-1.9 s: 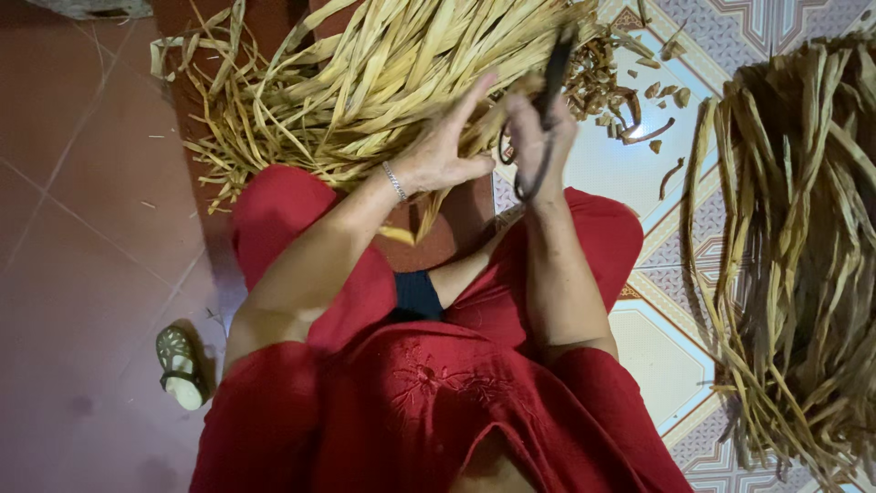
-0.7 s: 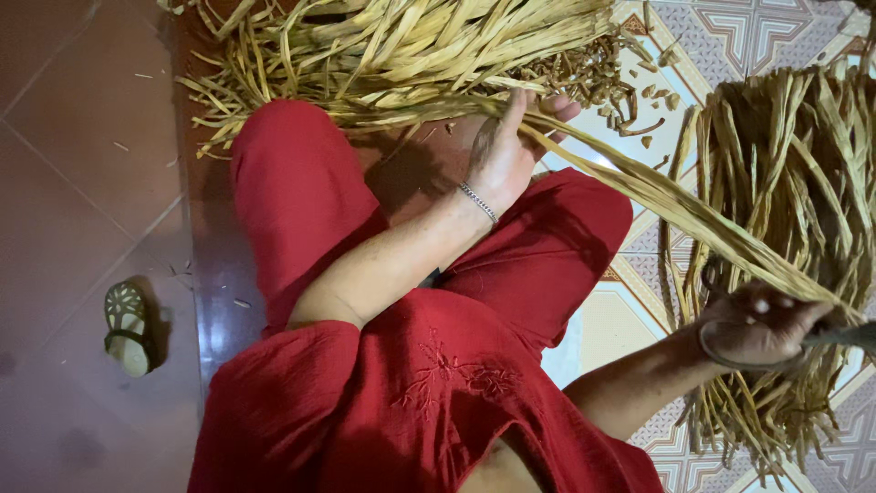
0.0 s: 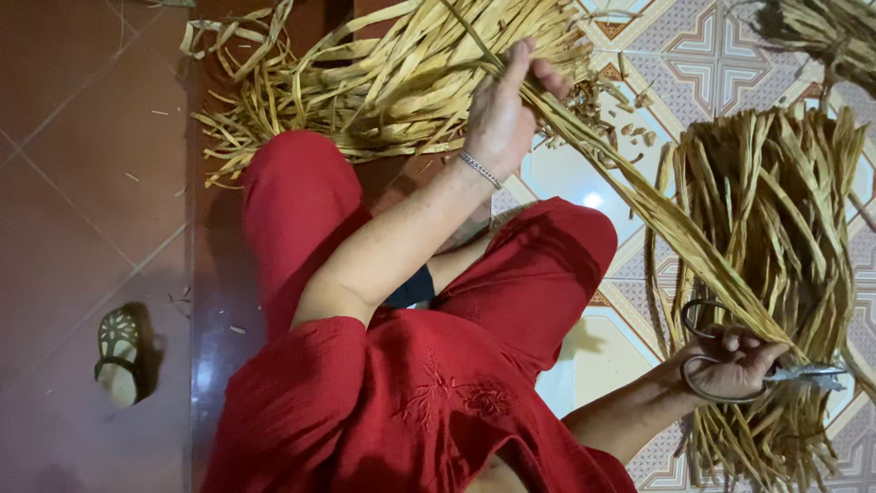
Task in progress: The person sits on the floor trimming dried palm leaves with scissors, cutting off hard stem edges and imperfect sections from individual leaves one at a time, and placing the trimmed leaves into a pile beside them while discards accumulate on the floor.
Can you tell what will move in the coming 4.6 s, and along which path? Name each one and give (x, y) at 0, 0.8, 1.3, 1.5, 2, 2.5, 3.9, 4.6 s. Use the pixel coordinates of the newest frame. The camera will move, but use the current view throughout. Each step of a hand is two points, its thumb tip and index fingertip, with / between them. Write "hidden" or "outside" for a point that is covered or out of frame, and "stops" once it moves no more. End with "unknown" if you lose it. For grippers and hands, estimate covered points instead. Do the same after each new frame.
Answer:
black metal scissors: (764, 370) (782, 416) (561, 209) (600, 115) (580, 48) (589, 72) (610, 82) (619, 88)
bunch of long dried leaves: (630, 185) (538, 195) (405, 67) (462, 21) (478, 21) (483, 31) (501, 53) (497, 47)
left hand: (517, 48)/(537, 49) outside outside outside (527, 14)/(512, 28) (520, 36)/(524, 32) (517, 78)/(520, 80) (507, 13)/(508, 59)
right hand: (790, 352)/(765, 341) (804, 392)/(792, 385) (539, 209)/(546, 171) (596, 112)/(579, 86) (591, 42)/(555, 46) (610, 61)/(569, 59) (645, 73)/(585, 65) (649, 76)/(591, 85)

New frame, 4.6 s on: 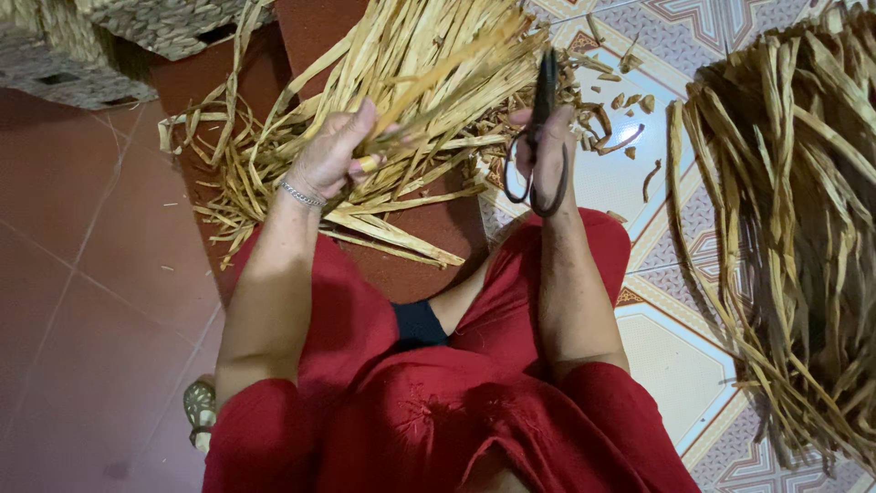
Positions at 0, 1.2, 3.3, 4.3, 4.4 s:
black metal scissors: (541, 126) (490, 125) outside (778, 482) (769, 465)
bunch of long dried leaves: (372, 137) (369, 130) outside hidden hidden
left hand: (364, 104)/(395, 138) (335, 92)/(405, 120) (375, 158)/(366, 120) (362, 127)/(352, 102) (361, 124)/(353, 103)
right hand: (567, 112)/(513, 123) (511, 97)/(466, 112) outside (845, 475)/(810, 448) (825, 457)/(791, 432)

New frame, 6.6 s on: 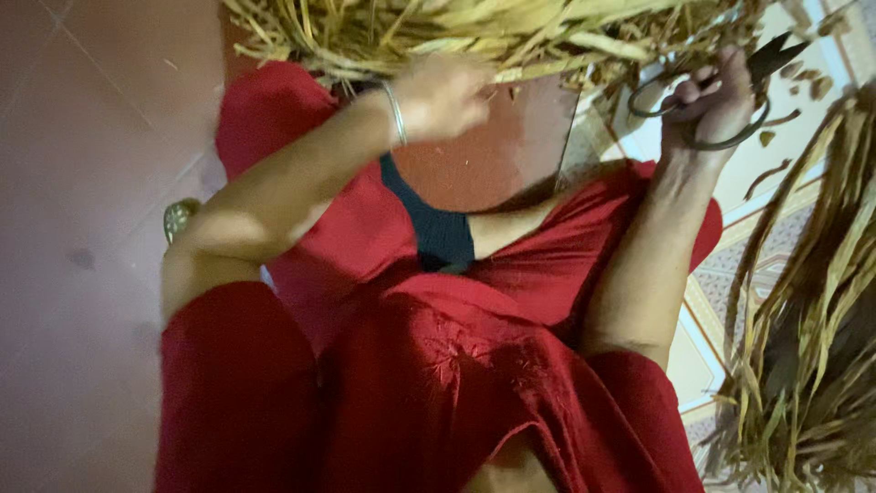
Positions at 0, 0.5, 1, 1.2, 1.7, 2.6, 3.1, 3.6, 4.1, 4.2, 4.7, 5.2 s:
black metal scissors: (723, 88) (737, 61) (737, 60) (737, 65) (743, 52) (738, 58) (646, 51) (632, 58) (629, 60) (628, 62) (712, 53) (708, 49)
handful of dried leaf strips: hidden hidden hidden hidden hidden (616, 76) (581, 39) (577, 29) (576, 34) (576, 34) outside outside
right hand: (745, 53)/(728, 50) (755, 28)/(738, 26) (755, 26)/(740, 27) (749, 33)/(736, 34) (763, 20)/(732, 15) (694, 38)/(731, 16) (654, 35)/(636, 11) (628, 51)/(633, 17) (627, 58)/(613, 54) (633, 58)/(612, 60) (779, 32)/(687, 34) (757, 24)/(687, 20)

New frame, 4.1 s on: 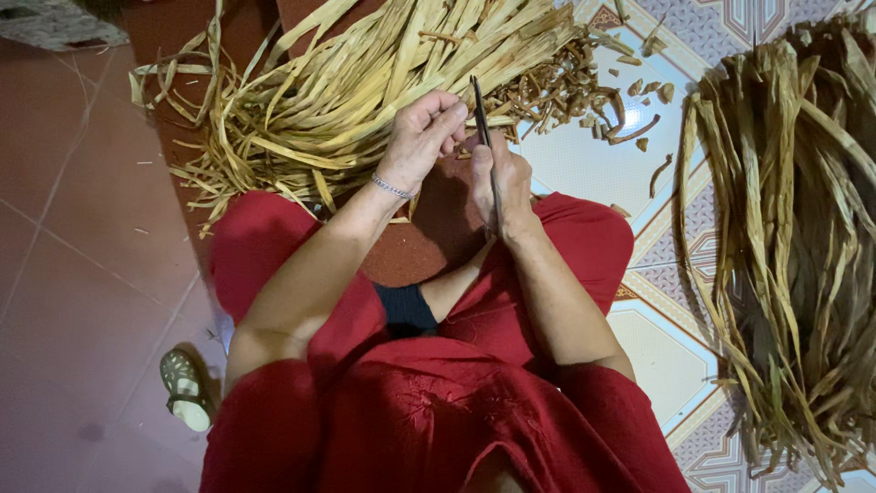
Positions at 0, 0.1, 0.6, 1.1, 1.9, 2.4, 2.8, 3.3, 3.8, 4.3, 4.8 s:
black metal scissors: (486, 142) (489, 142) (545, 120) (544, 116) (487, 136) (489, 142) (490, 140) (491, 137) (490, 137) (554, 124) (555, 115)
handful of dried leaf strips: (438, 137) (438, 136) (439, 64) (436, 89) (440, 100) (438, 106) (440, 102) (445, 104) (442, 104) (457, 134) (449, 72)
left hand: (462, 109)/(467, 115) (460, 108)/(466, 112) (458, 69)/(451, 48) (455, 89)/(447, 88) (464, 104)/(451, 107) (464, 111)/(459, 117) (464, 106)/(461, 115) (467, 114)/(464, 121) (463, 109)/(457, 123) (480, 139)/(468, 134) (470, 74)/(455, 83)
right hand: (480, 144)/(475, 140) (488, 140)/(479, 142) (578, 98)/(525, 110) (564, 94)/(524, 99) (472, 139)/(490, 118) (477, 144)/(485, 132) (479, 142)/(488, 139) (485, 138)/(485, 132) (490, 138)/(478, 140) (593, 98)/(536, 119) (568, 89)/(532, 103)

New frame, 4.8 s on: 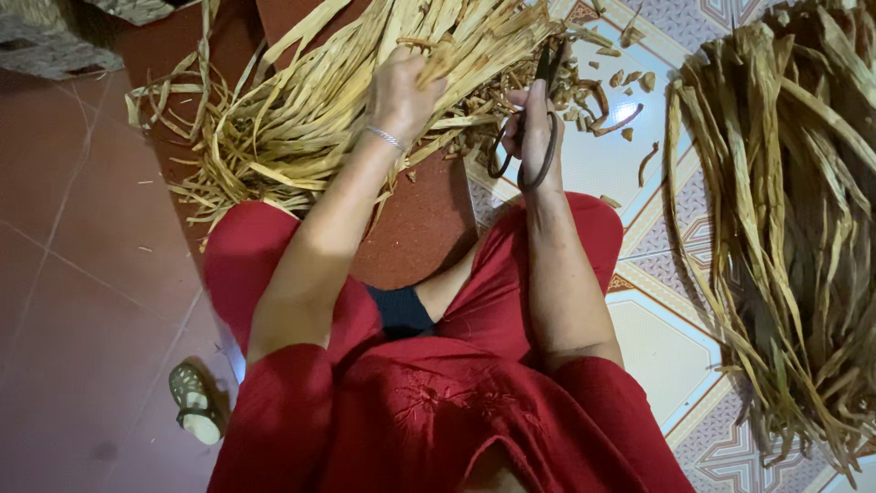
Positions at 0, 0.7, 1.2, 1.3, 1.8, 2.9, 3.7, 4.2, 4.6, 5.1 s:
black metal scissors: (534, 110) (501, 124) (483, 133) (478, 134) (473, 139) (493, 131) (562, 120) (476, 142) stops
handful of dried leaf strips: (427, 74) (424, 100) (427, 98) (427, 99) (421, 99) (432, 104) (463, 114) (419, 108) stops
left hand: (448, 74)/(434, 84) (446, 107)/(438, 93) (449, 103)/(444, 96) (452, 100)/(449, 94) (452, 103)/(449, 102) (458, 112)/(457, 113) (476, 114)/(462, 125) (447, 116)/(444, 109) stops
right hand: (544, 83)/(512, 99) (496, 110)/(482, 108) (476, 129)/(476, 121) (469, 134)/(471, 122) (463, 140)/(466, 115) (503, 123)/(476, 140) (602, 96)/(545, 107) (472, 139)/(464, 132) (466, 143)/(461, 130) (469, 143)/(467, 143)

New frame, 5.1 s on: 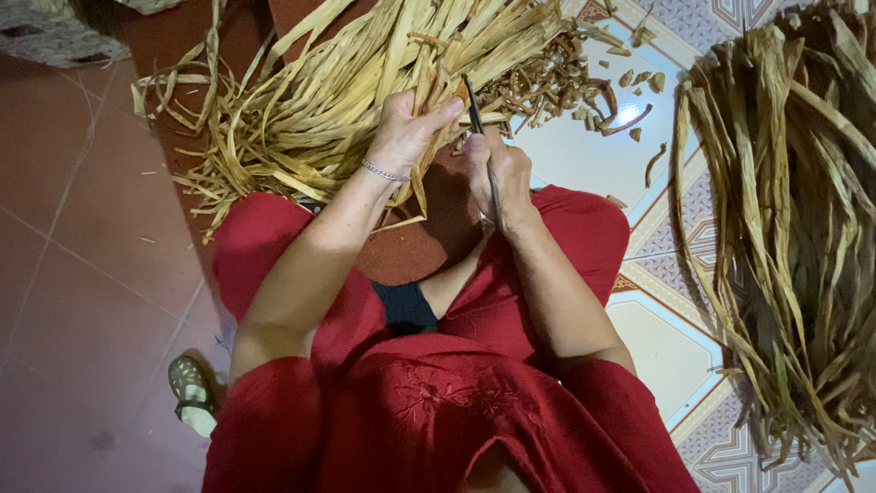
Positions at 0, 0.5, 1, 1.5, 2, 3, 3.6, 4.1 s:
black metal scissors: (479, 134) (517, 126) (535, 117) (496, 121) (484, 133) (508, 122) (545, 116) (537, 111)
handful of dried leaf strips: (430, 99) (410, 97) (425, 63) (428, 77) (429, 95) (423, 92) (430, 71) (444, 105)
left hand: (458, 105)/(456, 106) (437, 87)/(437, 87) (449, 62)/(439, 67) (456, 76)/(446, 75) (462, 100)/(456, 97) (451, 90)/(438, 85) (443, 81)/(434, 87) (464, 119)/(453, 125)
right hand: (477, 134)/(474, 135) (537, 111)/(495, 131) (565, 94)/(513, 116) (492, 115)/(486, 116) (477, 128)/(475, 123) (521, 108)/(491, 132) (587, 89)/(533, 109) (519, 95)/(513, 100)

